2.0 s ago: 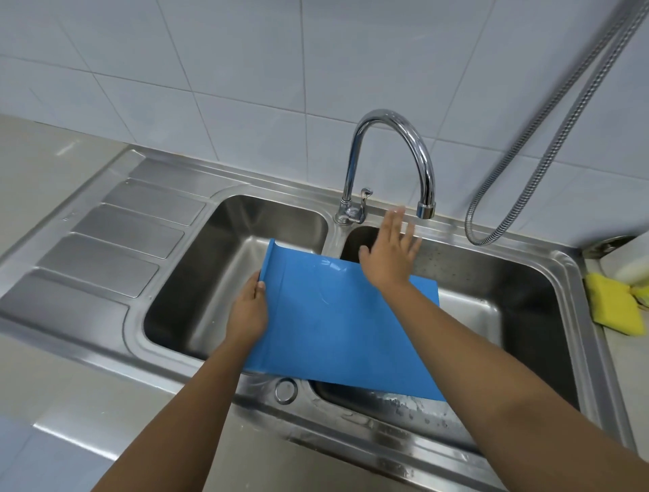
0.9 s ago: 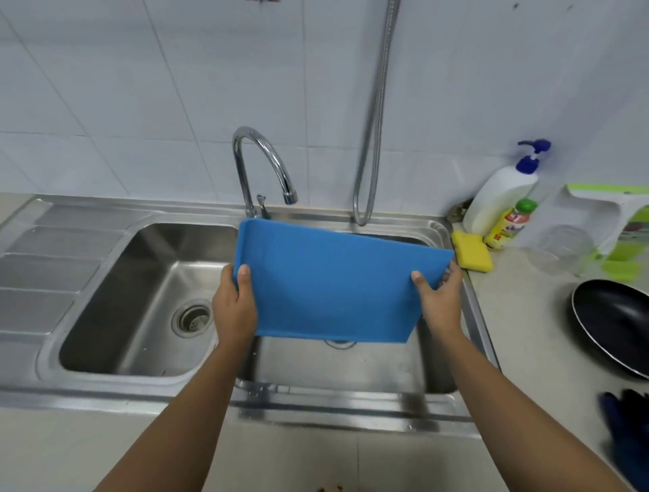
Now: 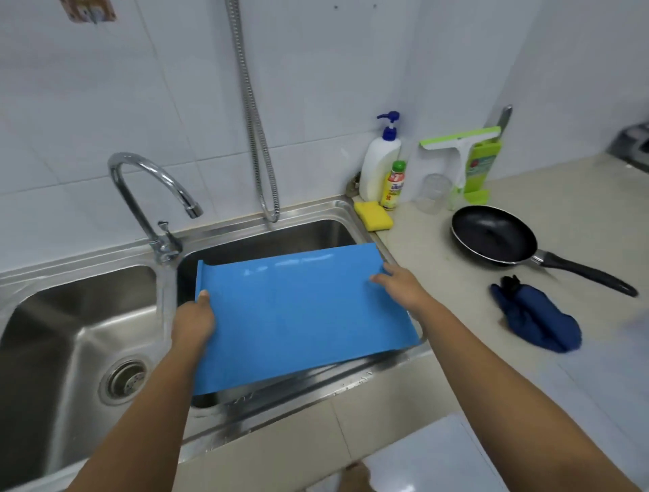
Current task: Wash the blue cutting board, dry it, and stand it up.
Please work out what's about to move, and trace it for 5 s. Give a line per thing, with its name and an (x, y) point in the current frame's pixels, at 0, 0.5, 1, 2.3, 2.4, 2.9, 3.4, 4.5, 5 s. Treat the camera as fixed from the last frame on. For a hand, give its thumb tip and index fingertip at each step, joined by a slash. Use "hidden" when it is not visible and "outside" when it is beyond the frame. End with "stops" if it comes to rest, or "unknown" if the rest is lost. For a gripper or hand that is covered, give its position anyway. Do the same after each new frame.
blue cutting board: (301, 312) (355, 308) (372, 329) (325, 366) stops
dark blue cloth: (537, 315) (549, 315) (540, 316) (351, 353) (331, 363) (365, 349) (424, 358) (315, 311) (320, 323)
left hand: (200, 288)/(202, 308) (260, 289)/(264, 307) (272, 322)/(275, 338) (216, 374)/(224, 387) (215, 374)/(224, 387) (218, 371)/(230, 391) (219, 369)/(229, 384) (217, 371)/(228, 396) (215, 372)/(228, 397)
right hand: (372, 277)/(367, 270) (506, 322)/(525, 286) (525, 299)/(535, 301) (300, 388)/(316, 342) (291, 406)/(305, 351) (346, 358)/(356, 333) (407, 359)/(414, 342) (313, 305)/(318, 295) (322, 318)/(325, 307)

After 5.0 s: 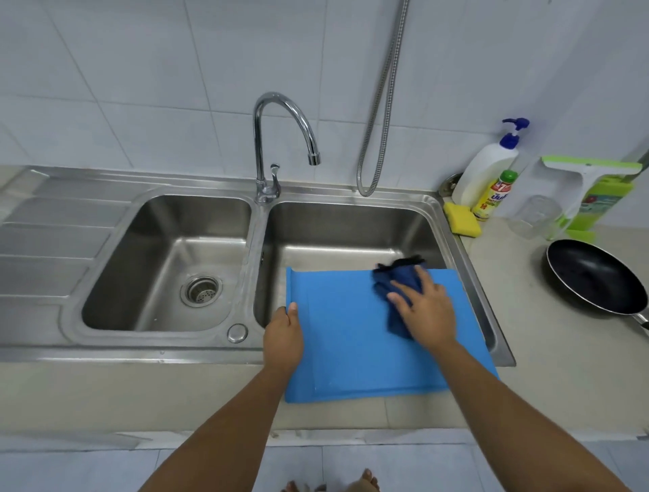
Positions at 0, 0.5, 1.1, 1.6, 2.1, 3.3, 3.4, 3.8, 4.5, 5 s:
dark blue cloth: (401, 291) (390, 314) (420, 337) (375, 347) (375, 344) (331, 321) (321, 300) (328, 372) (405, 362) (400, 381)
right hand: (393, 293)/(396, 286) (380, 322)/(383, 315) (411, 344)/(415, 337) (367, 358)/(370, 345) (357, 355)/(361, 344) (315, 327)/(325, 294) (307, 301)/(316, 273) (323, 389)/(316, 353) (399, 380)/(387, 349) (400, 404)/(387, 371)

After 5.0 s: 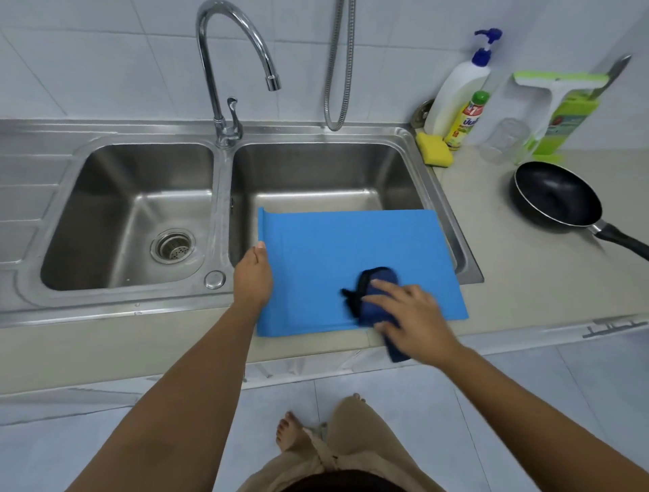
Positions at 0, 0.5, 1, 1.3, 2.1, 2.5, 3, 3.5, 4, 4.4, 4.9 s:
blue cutting board: (357, 270) (357, 266) (359, 264) (359, 264) (358, 271) (360, 270) (364, 269) (377, 258) (395, 232) (446, 177) (529, 217)
dark blue cloth: (378, 305) (318, 289) (348, 246) (357, 210) (455, 282) (332, 288) (431, 277) (395, 270) (469, 229) (518, 178) (609, 113)
left hand: (258, 243)/(267, 266) (258, 242)/(267, 264) (259, 242)/(269, 265) (261, 243)/(267, 267) (259, 242)/(268, 263) (258, 243)/(267, 263) (272, 308)/(278, 286) (293, 286)/(295, 278) (423, 215)/(408, 201) (496, 161)/(462, 151) (544, 77)/(533, 100)
right hand: (379, 325)/(366, 298) (300, 309)/(315, 291) (331, 258)/(344, 234) (352, 221)/(360, 198) (437, 289)/(455, 272) (326, 307)/(333, 276) (419, 289)/(435, 269) (385, 278)/(400, 256) (469, 233)/(496, 211) (518, 179)/(553, 160) (596, 114)/outside

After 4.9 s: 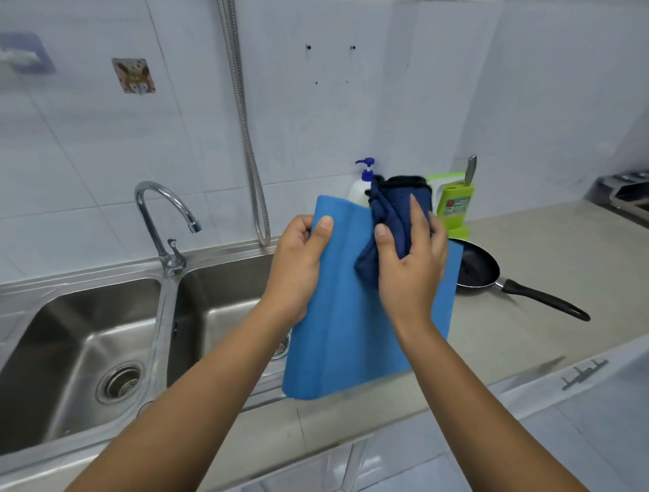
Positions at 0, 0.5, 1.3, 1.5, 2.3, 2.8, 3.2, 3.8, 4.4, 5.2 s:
blue cutting board: (365, 304) (368, 361) (360, 365) (359, 370) (358, 374) (356, 372) (353, 374) (348, 376) (345, 378) (356, 376)
dark blue cloth: (396, 223) (314, 351) (322, 365) (333, 349) (322, 365) (312, 327) (412, 317) (425, 360) (443, 377) (367, 320)
left hand: (330, 215)/(332, 228) (278, 308)/(288, 317) (263, 334)/(273, 340) (264, 337)/(273, 347) (268, 333)/(264, 348) stops
right hand: (384, 226)/(414, 197) (302, 363)/(307, 333) (314, 383)/(313, 354) (316, 358)/(327, 333) (315, 377)/(317, 355) (296, 333)/(302, 317) (396, 315)/(409, 303) (407, 364)/(421, 352) (425, 375)/(438, 361) (354, 316)/(364, 309)

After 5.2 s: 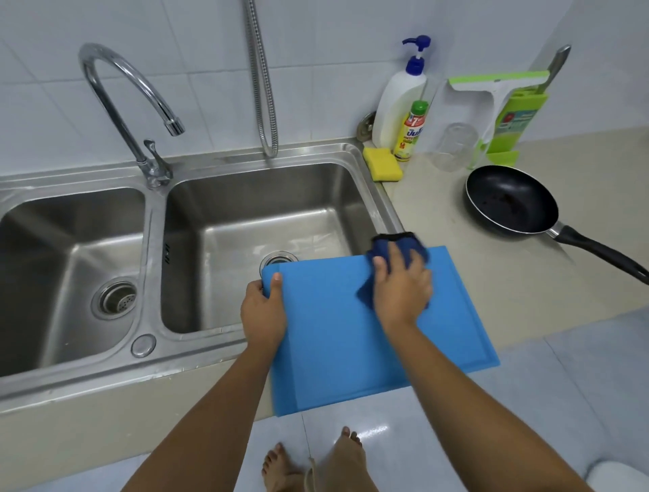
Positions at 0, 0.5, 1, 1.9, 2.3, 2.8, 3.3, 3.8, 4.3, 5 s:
blue cutting board: (375, 327) (368, 323) (363, 315) (357, 308) (378, 275) (525, 253) (627, 216) (601, 167) (558, 139) (515, 143)
dark blue cloth: (393, 264) (432, 288) (475, 317) (509, 281) stops
left hand: (275, 275)/(272, 286) (277, 274)/(272, 285) (289, 262)/(286, 280) (290, 253)/(285, 263) (327, 185)/(316, 190) (563, 136)/(532, 143) outside outside (623, 73)/(604, 80) (569, 82)/(555, 82)
right hand: (379, 259)/(390, 250) (414, 291)/(436, 274) (474, 326)/(485, 299) (463, 280)/(478, 264) (504, 265)/(517, 252) outside outside outside outside (636, 93)/outside

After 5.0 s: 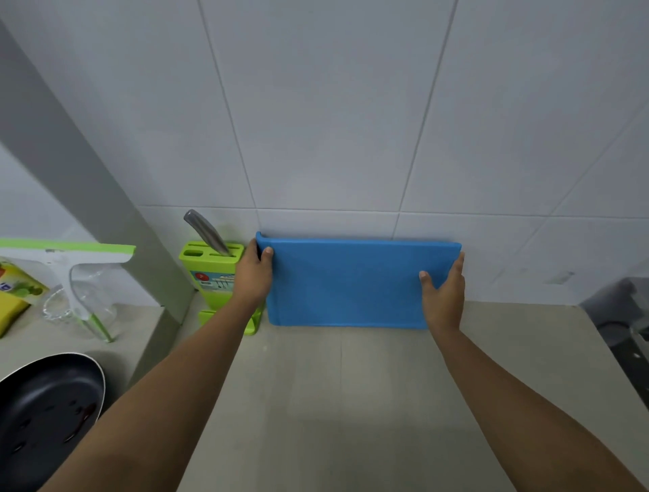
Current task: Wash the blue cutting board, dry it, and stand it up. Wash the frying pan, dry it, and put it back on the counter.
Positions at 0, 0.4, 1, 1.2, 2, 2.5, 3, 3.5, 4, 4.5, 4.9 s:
blue cutting board: (355, 283) (357, 284) (357, 268) (357, 268) (357, 268) (357, 268) (357, 268) hidden hidden hidden hidden
black frying pan: (41, 421) (41, 421) (41, 421) (41, 421) (55, 419) outside outside outside outside outside outside
left hand: (268, 247)/(267, 240) (268, 249)/(266, 240) (248, 302)/(234, 281) (173, 369)/(159, 345) outside outside outside outside outside outside outside
right hand: (425, 272)/(463, 255) (420, 271)/(453, 256) (392, 306)/(423, 287) (339, 343)/(359, 319) (91, 422)/(101, 394) (35, 432)/(25, 404) outside outside outside outside outside

